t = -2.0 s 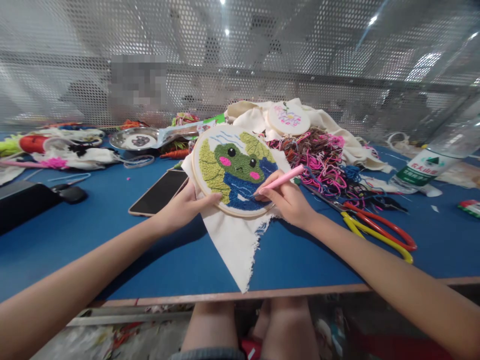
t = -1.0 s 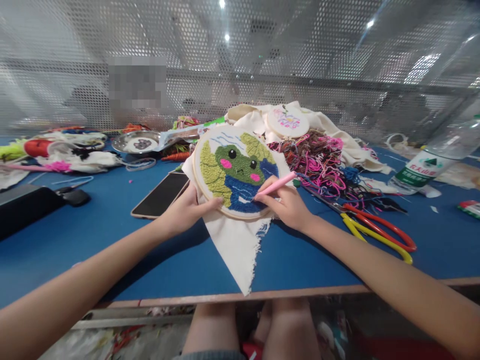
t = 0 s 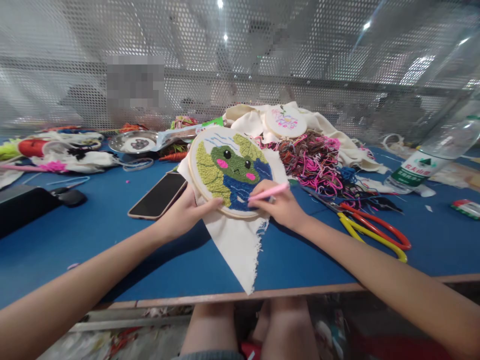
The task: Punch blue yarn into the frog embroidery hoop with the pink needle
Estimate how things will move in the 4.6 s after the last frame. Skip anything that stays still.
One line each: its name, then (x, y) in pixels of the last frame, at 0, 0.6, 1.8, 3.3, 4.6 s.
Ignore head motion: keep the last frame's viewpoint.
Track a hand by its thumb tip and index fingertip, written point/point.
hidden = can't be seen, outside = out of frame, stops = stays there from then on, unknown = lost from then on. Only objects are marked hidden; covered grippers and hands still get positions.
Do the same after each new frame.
pink punch needle: (270, 192) (277, 180) (264, 189) (265, 183) (259, 193)
right hand: (248, 203)/(251, 203) (256, 191)/(257, 192) (246, 198)/(248, 198) (248, 197)/(248, 197) (242, 202)/(243, 206)

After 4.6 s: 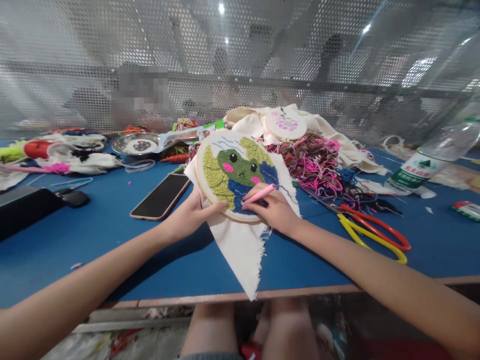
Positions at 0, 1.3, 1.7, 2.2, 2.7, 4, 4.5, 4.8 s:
pink punch needle: (259, 194) (275, 179) (264, 188) (270, 182) (274, 176) (268, 183) (273, 176) (275, 176)
right hand: (243, 203)/(244, 207) (253, 194)/(254, 191) (247, 199)/(246, 201) (254, 194)/(254, 194) (257, 187)/(259, 188) (250, 194)/(252, 194) (256, 189)/(258, 187) (256, 187)/(258, 184)

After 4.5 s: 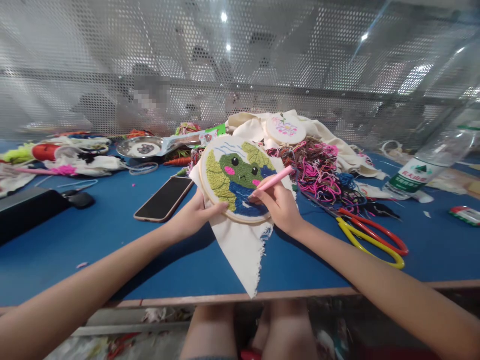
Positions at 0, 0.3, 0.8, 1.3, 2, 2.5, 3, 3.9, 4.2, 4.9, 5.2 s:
pink punch needle: (273, 180) (275, 179) (275, 179) (261, 195) (273, 182) (259, 184) (270, 185) (276, 193) stops
right hand: (257, 192)/(258, 190) (257, 191)/(259, 188) (257, 190)/(258, 187) (245, 201)/(247, 204) (255, 192)/(256, 190) (244, 200)/(244, 199) (252, 196)/(251, 195) (259, 201)/(255, 202) stops

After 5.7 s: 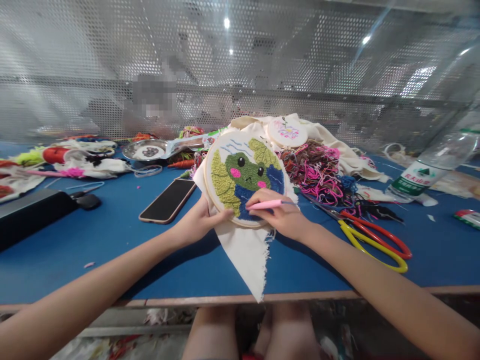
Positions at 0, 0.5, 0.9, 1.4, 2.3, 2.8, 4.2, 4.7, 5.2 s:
pink punch needle: (265, 205) (271, 199) (273, 197) (268, 194) (267, 191) (274, 195) (273, 190) (265, 204) (261, 194)
left hand: (235, 209)/(236, 188) (234, 202)/(232, 182) (233, 202)/(230, 178) (235, 205)/(236, 188) (234, 204)/(235, 189) (234, 205)/(236, 191) (236, 207)/(239, 194) (235, 206)/(236, 190) (230, 196)/(234, 192)
right hand: (251, 209)/(248, 210) (256, 205)/(252, 206) (259, 205)/(254, 206) (254, 206)/(249, 207) (252, 200)/(252, 205) (258, 203)/(254, 206) (255, 207)/(254, 203) (247, 213)/(247, 212) (248, 202)/(248, 205)

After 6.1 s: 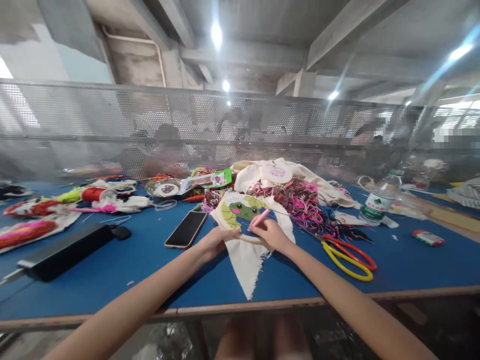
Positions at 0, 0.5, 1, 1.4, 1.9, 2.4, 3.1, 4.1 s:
frog embroidery hoop with cloth: (245, 216) (247, 213) (251, 211) (253, 210) stops

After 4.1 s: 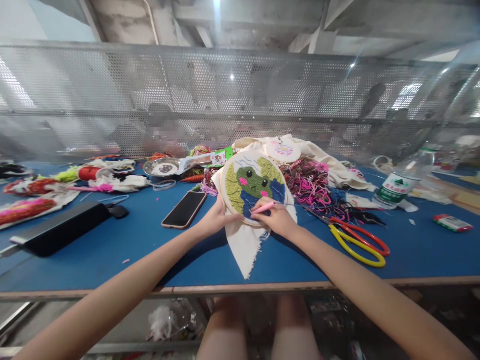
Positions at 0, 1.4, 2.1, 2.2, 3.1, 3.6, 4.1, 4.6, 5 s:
pink punch needle: (263, 208) (273, 196) (265, 206) (265, 206) (262, 199) (266, 198) (268, 198) (266, 197) (271, 196)
left hand: (245, 214)/(237, 183) (246, 214)/(240, 182) (246, 214)/(238, 181) (246, 213)/(238, 181) (238, 204)/(237, 183) stops
right hand: (252, 215)/(255, 216) (261, 204)/(261, 209) (256, 212)/(258, 214) (255, 214)/(257, 215) (255, 209)/(254, 210) (261, 207)/(256, 208) (262, 206)/(256, 209) (257, 208)/(254, 208) (261, 205)/(258, 204)

